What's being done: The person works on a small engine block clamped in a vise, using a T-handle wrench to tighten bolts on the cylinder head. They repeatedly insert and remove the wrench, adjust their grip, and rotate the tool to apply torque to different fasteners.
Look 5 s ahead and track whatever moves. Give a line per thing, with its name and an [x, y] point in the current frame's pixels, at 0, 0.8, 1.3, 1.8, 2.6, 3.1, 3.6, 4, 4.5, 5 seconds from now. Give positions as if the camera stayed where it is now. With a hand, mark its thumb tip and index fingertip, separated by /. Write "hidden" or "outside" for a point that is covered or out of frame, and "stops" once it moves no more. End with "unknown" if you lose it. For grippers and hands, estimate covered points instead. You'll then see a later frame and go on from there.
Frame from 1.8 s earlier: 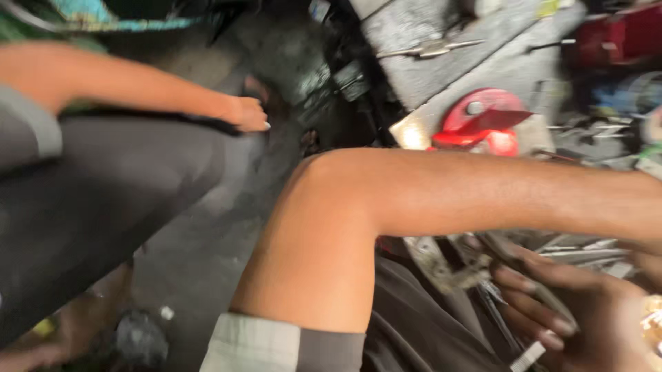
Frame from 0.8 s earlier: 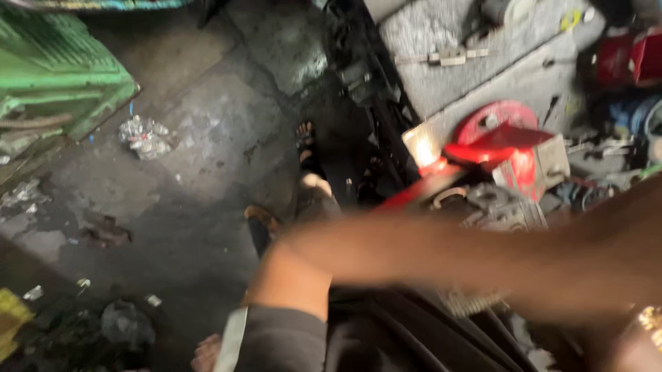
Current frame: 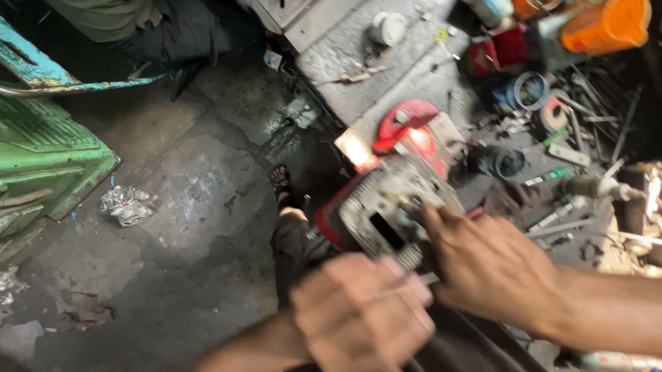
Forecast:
steel T-handle wrench: [426, 248] [496, 267] [454, 217] [190, 193] [250, 282] [249, 211] [227, 221] [268, 226] [337, 310] [372, 324]
dirty brown rag: [512, 198] [512, 198] [512, 198] [512, 198] [586, 269] [442, 236] [452, 213] [440, 314] [354, 321] [372, 335]
small metal cutter head: hidden hidden [505, 156] [158, 150] hidden hidden hidden hidden hidden hidden
left hand: [443, 308]/[440, 289] [540, 185]/[542, 178] [400, 244]/[416, 179] [213, 212]/[200, 179] [265, 281]/[264, 291] [263, 213]/[260, 209] [231, 226]/[230, 222] [258, 227]/[267, 217] [330, 311]/[347, 306] [385, 338]/[376, 326]
right hand: [449, 271]/[438, 215] [525, 332]/[472, 250] [458, 309]/[485, 280] [503, 218]/[538, 214] [533, 251]/[551, 236] [441, 238]/[425, 208] [441, 228]/[448, 208] [433, 322]/[432, 295] [350, 329]/[355, 303] [363, 323]/[371, 321]

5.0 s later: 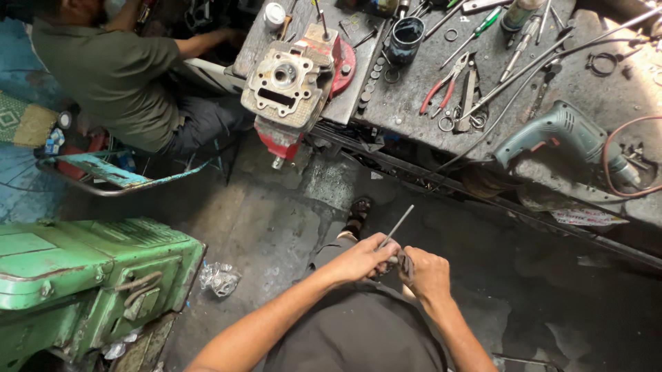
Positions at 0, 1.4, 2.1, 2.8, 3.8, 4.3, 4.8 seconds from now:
steel T-handle wrench: [387, 244] [419, 234] [408, 228] [411, 217] [402, 259] [409, 213] [397, 250]
dirty brown rag: [404, 266] [427, 273] [428, 255] [417, 234] [396, 279] [407, 224] [403, 282]
left hand: [400, 248]/[398, 250] [414, 234]/[431, 219] [411, 210]/[403, 209] [417, 214]/[406, 211] [400, 257]/[409, 244] [411, 201]/[404, 204] [399, 264]/[412, 249]
right hand: [401, 266]/[407, 260] [417, 269]/[420, 271] [425, 266]/[430, 252] [408, 236]/[404, 228] [384, 267]/[378, 261] [406, 233]/[401, 235] [386, 280]/[382, 274]

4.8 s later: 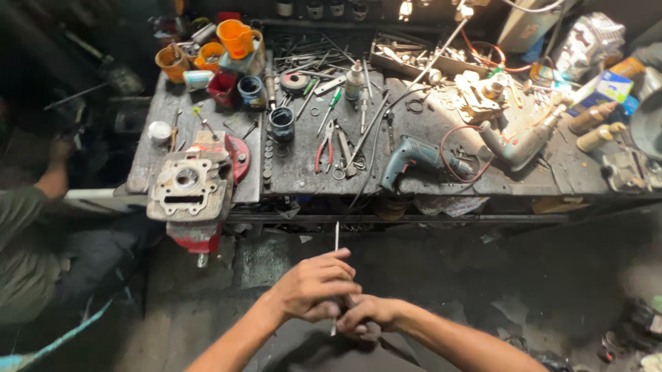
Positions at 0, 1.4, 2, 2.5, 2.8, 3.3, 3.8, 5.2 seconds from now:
steel T-handle wrench: [336, 289] [328, 304] [321, 260] [327, 271] [332, 253] [323, 237] [348, 205] [366, 178]
dirty brown rag: [357, 320] [336, 291] [333, 238] [367, 143] [345, 147] stops
small metal cutter head: hidden hidden hidden hidden [352, 251] [349, 236] [368, 212] [386, 188]
left hand: [342, 301]/[347, 283] [338, 306]/[331, 298] [324, 263]/[323, 260] [322, 266]/[318, 267] [312, 246]/[306, 254] [305, 220]/[304, 239] [330, 175]/[333, 192] [354, 145]/[359, 163]
right hand: [342, 325]/[337, 322] [337, 299]/[331, 291] [339, 237]/[334, 234] [375, 145]/[378, 133] [346, 235]/[365, 251] [349, 239]/[348, 233] [366, 212]/[365, 217] [388, 195]/[385, 185]

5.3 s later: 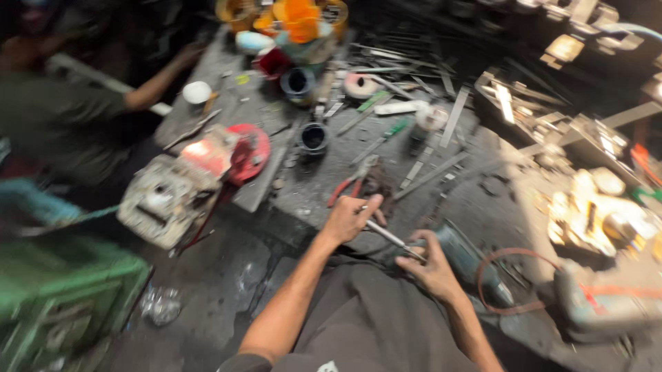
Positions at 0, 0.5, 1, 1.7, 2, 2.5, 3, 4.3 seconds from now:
steel T-handle wrench: [385, 234] [376, 229] [370, 232] [370, 221] [369, 210] [388, 201] [393, 196] [392, 196]
small metal cutter head: [411, 251] [404, 240] [398, 245] [400, 238] [492, 193] hidden hidden hidden
fluted steel reamer: [504, 103] [504, 103] [504, 103] [504, 103] [504, 103] [507, 105] [505, 112] [481, 153]
left hand: [379, 200]/[380, 218] [360, 198]/[368, 217] [356, 199]/[362, 221] [355, 188]/[357, 212] [356, 188]/[363, 206] [370, 186]/[375, 193] [374, 182]/[379, 190] [373, 182]/[378, 190]
right hand: [404, 257]/[408, 242] [405, 240]/[401, 240] [402, 245]/[393, 248] [403, 236]/[399, 239] [483, 193]/[482, 189] [495, 128]/[506, 128] [501, 133]/[501, 130] [508, 170]/[496, 168]

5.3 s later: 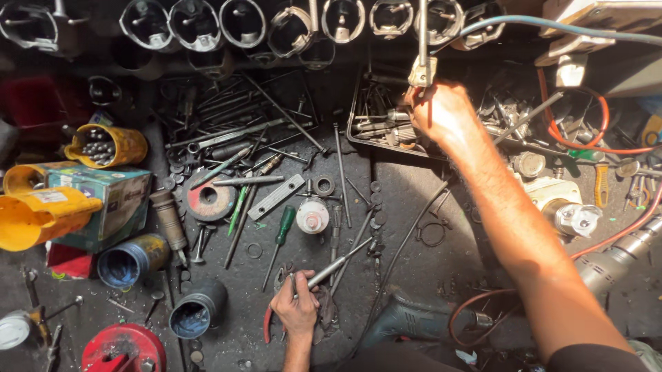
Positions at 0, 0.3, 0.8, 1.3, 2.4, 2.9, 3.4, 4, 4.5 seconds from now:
steel T-handle wrench: [326, 272] [327, 270] [326, 259] [324, 253] outside outside outside outside outside
small metal cutter head: hidden hidden hidden [411, 90] [334, 337] outside outside outside outside
left hand: [299, 273]/[309, 273] [301, 271]/[311, 270] [301, 259]/[310, 257] [300, 252]/[310, 249] outside outside outside outside outside
right hand: [419, 106]/[414, 103] [417, 97]/[412, 97] [406, 89]/[409, 81] [415, 84]/[410, 84] [346, 345]/[333, 323] outside outside outside outside

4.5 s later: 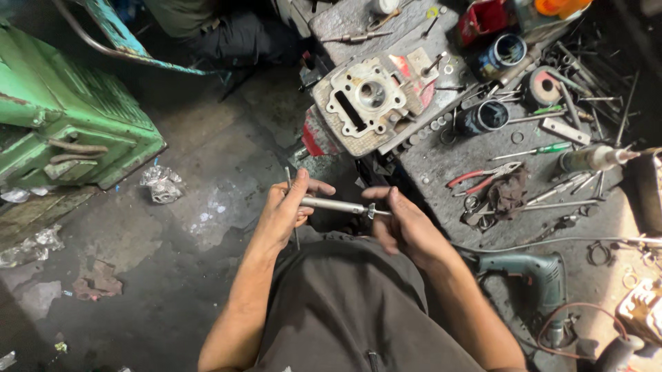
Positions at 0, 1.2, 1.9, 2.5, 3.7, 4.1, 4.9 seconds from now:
steel T-handle wrench: [333, 206] [385, 213] [374, 171] [440, 125] [421, 120] [392, 144] [393, 99]
small metal cutter head: [371, 211] [415, 215] [405, 124] [447, 78] [375, 110] [379, 123] [371, 86]
left hand: [303, 171]/[329, 194] [355, 189]/[363, 217] [379, 197]/[375, 150] [319, 137]/[353, 98] [347, 94]/[364, 88] [349, 101]/[361, 91] [360, 141]/[349, 164]
right hand: [398, 187]/[370, 192] [449, 187]/[408, 190] [410, 238]/[387, 162] [458, 147]/[430, 107] [409, 142]/[389, 107] [389, 134]/[392, 145] [434, 118]/[406, 79]

